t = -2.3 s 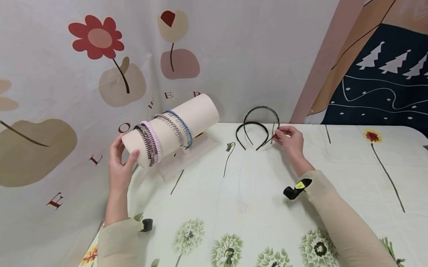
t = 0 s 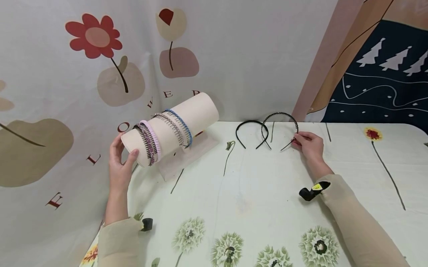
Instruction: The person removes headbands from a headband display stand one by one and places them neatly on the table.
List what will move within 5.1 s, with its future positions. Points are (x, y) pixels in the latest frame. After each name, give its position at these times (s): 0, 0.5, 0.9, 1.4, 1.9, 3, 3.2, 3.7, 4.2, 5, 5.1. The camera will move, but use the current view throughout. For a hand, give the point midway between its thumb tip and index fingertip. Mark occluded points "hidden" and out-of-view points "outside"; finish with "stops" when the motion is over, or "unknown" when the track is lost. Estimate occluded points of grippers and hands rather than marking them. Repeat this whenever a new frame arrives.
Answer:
black toothed headband: (280, 130) (283, 131) (285, 131) (286, 133) stops
right hand: (291, 134) (295, 134) (298, 133) stops

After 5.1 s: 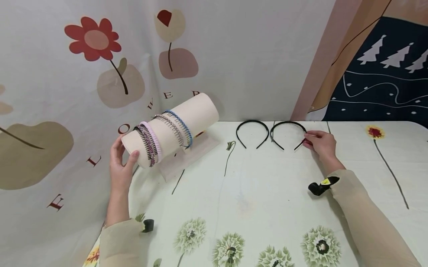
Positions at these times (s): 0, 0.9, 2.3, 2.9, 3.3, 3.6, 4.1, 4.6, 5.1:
right hand: (301, 133) (298, 135) (300, 133) (293, 130) (287, 130) (283, 131) (272, 134) (262, 133) (250, 134)

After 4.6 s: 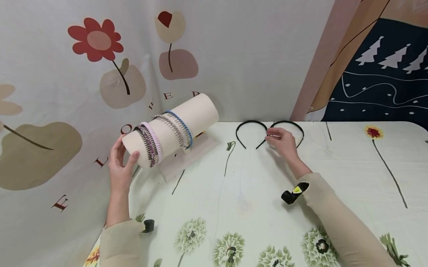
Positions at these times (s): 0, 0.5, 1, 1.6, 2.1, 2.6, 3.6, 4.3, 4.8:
right hand: (262, 133) (250, 134) (237, 136) (219, 138) (210, 142) (202, 143) (184, 142) (183, 140) (191, 141)

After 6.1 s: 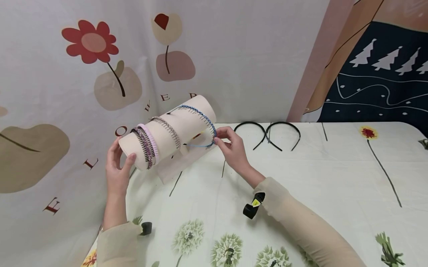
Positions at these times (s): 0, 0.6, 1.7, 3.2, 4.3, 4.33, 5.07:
blue beaded headband: (197, 126) (207, 123) (227, 133) (259, 135) (292, 133) (293, 133) (311, 134)
right hand: (209, 136) (223, 130) (241, 128) (274, 125) (308, 121) (309, 121) (326, 120)

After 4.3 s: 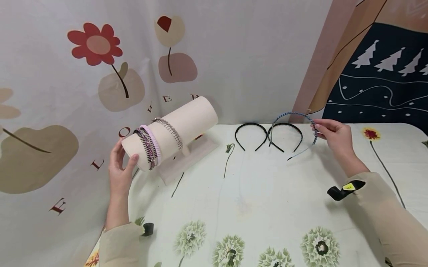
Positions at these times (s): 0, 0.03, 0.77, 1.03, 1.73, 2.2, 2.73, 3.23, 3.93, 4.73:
blue beaded headband: (294, 134) (295, 134) (313, 135) (321, 136) (327, 137) (324, 137) stops
right hand: (310, 122) (311, 122) (328, 121) (335, 124) (344, 129) (338, 131) unknown

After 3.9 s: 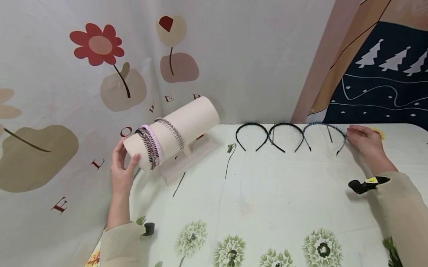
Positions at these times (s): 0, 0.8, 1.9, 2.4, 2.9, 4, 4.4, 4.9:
right hand: (344, 129) (344, 128) (331, 131) (320, 131) (308, 135) (276, 138) (268, 140) (256, 141)

